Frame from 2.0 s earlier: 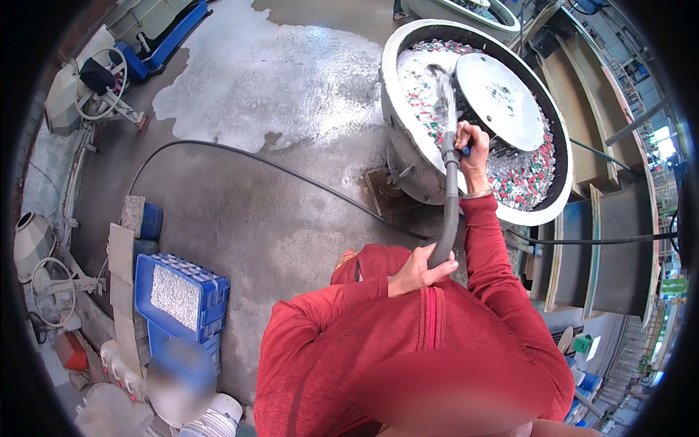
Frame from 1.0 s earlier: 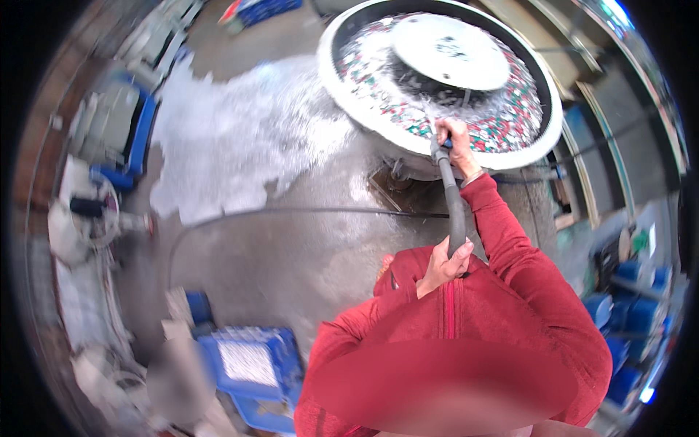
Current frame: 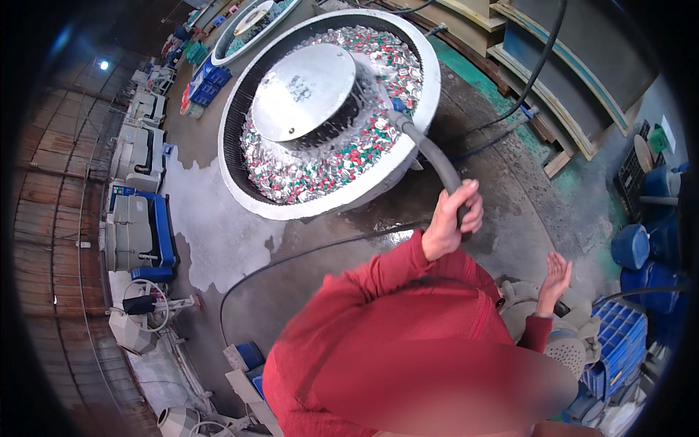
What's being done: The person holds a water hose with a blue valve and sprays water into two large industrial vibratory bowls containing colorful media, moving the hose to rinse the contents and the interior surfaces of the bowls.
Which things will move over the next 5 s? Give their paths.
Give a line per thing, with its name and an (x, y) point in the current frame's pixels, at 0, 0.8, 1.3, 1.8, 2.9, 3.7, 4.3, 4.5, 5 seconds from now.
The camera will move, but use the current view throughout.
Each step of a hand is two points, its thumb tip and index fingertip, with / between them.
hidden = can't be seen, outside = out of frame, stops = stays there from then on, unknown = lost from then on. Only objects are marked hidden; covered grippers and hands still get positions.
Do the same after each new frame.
gray and black water hose with blue valve: (443, 166) (473, 42) (486, 36) (471, 14) (423, 33) (405, 35) (405, 35) (399, 33) (390, 37)
left hand: (472, 182)/(466, 203) (496, 42)/(500, 59) (517, 43)/(520, 54) (499, 17)/(501, 26) (435, 33)/(438, 35) (412, 36)/(416, 36) (419, 34)/(421, 37) (411, 33)/(413, 35) (400, 37)/(402, 39)
right hand: (571, 265)/(560, 254) (600, 158)/(588, 155) (554, 86)/(547, 94) (501, 33)/(499, 44) (494, 93)/(494, 81) (497, 89)/(497, 83) (496, 86)/(496, 81) stops

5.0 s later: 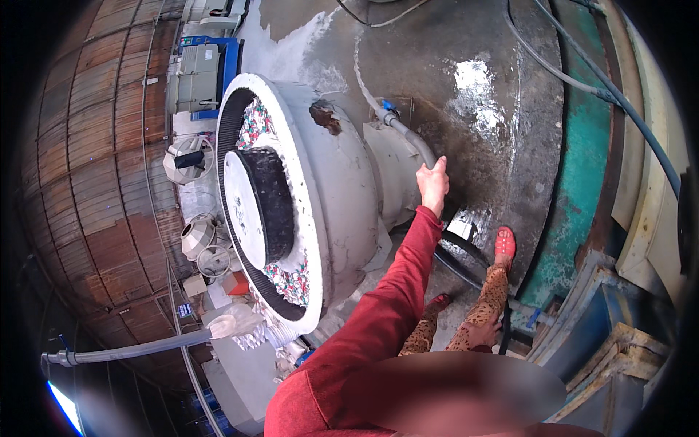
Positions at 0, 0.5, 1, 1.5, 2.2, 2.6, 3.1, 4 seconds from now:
gray and black water hose with blue valve: (422, 147) (430, 200) (380, 347) (323, 363) (264, 340) (248, 311) (231, 281) (233, 253)
left hand: (444, 159)/(438, 169) (451, 221)/(446, 232) (382, 369)/(384, 362) (330, 375)/(332, 369) (267, 344)/(270, 344) (251, 314)/(253, 315) (233, 284)/(235, 285) (234, 255)/(236, 257)
right hand: (467, 327)/(500, 312) (463, 335)/(493, 319) (474, 316)/(482, 307) (449, 320)/(453, 313) (328, 305)/(332, 303) (320, 291)/(323, 292) (352, 335)/(354, 334) (293, 256)/(297, 250)

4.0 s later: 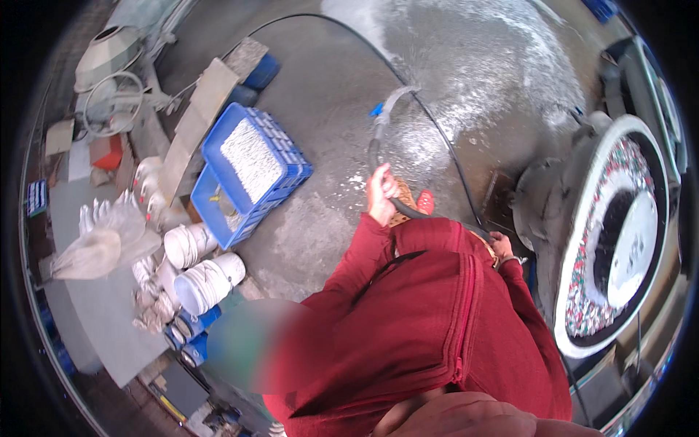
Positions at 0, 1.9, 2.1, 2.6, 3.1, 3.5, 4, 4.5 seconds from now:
gray and black water hose with blue valve: (374, 153) (321, 12) (305, 1) outside outside outside outside outside
left hand: (384, 164)/(383, 175) (336, 17)/(335, 24) (318, 0)/(323, 2) outside outside outside outside outside
right hand: (489, 242)/(490, 233) (479, 166)/(476, 162) (489, 150)/(487, 146) (467, 120)/(464, 117) (444, 90)/(446, 89) (449, 96)/(448, 95) (463, 83)/(466, 83) (477, 88)/(476, 87)

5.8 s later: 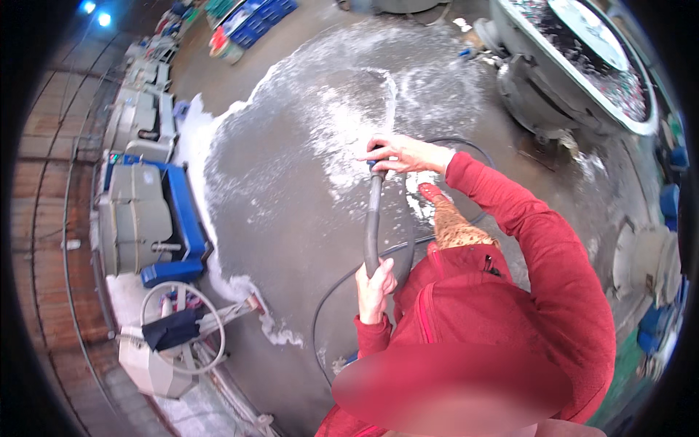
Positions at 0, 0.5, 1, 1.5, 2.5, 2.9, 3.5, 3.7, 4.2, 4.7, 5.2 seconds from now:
gray and black water hose with blue valve: (371, 232) (444, 246) (594, 208) (644, 199) (663, 217) (663, 217) (661, 225) (660, 235) (653, 264) (659, 262) (678, 230)
left hand: (390, 262)/(383, 270) (460, 284)/(449, 290) (578, 268)/(574, 250) (645, 246)/(639, 229) (664, 258)/(659, 246) (664, 255)/(660, 247) (663, 260)/(660, 251) (658, 273)/(655, 262) (644, 309)/(642, 299) (657, 302)/(653, 296) unknown
right hand: (378, 170)/(361, 161) (427, 145)/(428, 137) (635, 126)/(616, 130) (663, 144)/(654, 153) unknown

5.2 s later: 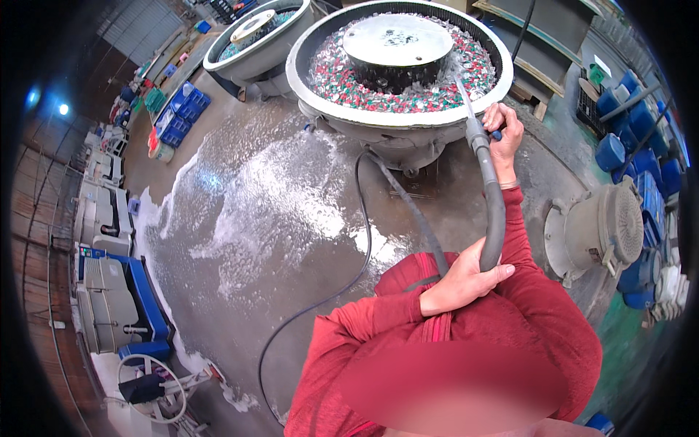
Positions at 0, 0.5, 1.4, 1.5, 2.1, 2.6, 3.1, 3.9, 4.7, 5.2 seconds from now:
gray and black water hose with blue valve: (496, 213) (522, 163) (525, 173) (526, 174) (521, 173) (521, 173) (515, 175) (479, 168) (443, 151) (470, 168)
left hand: (513, 268)/(497, 263) (550, 225)/(541, 213) (550, 221)/(537, 216) (551, 221)/(537, 219) (546, 217)/(532, 216) (546, 218)/(532, 217) unknown
right hand: (506, 106)/(497, 128) (509, 81)/(505, 97) (517, 89)/(512, 99) (521, 89)/(514, 103) (515, 85)/(508, 105) (516, 86)/(510, 104) (518, 88)/(511, 106) (474, 79)/(467, 96) (457, 82)/(443, 90) (484, 86)/(475, 102)

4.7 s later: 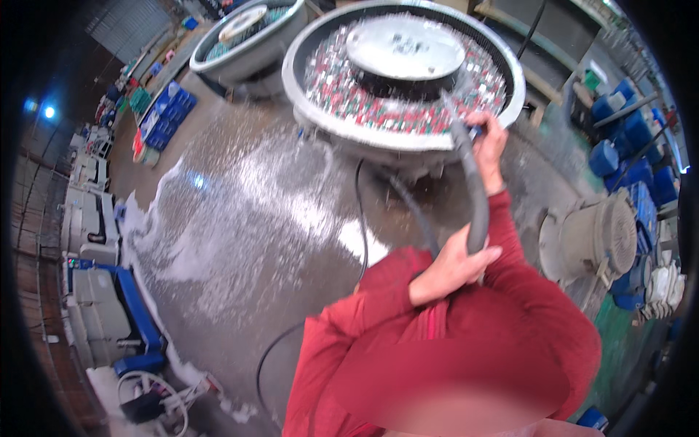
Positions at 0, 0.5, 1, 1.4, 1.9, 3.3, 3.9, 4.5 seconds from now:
gray and black water hose with blue valve: (478, 199) (503, 219) (520, 219) (495, 213) (468, 203) (494, 215) (589, 207) (583, 164)
left hand: (501, 253)/(486, 249) (516, 269)/(503, 263) (534, 269)/(522, 264) (524, 257)/(510, 258) (500, 247)/(488, 250) (508, 262)/(500, 256) (613, 252)/(605, 243) (613, 195)/(604, 197)
right hand: (493, 115)/(477, 123) (520, 124)/(509, 140) (531, 120)/(520, 137) (477, 122)/(474, 142) (451, 103)/(427, 95) (446, 299)/(439, 285) (540, 307)/(533, 291) (555, 253)/(550, 236)

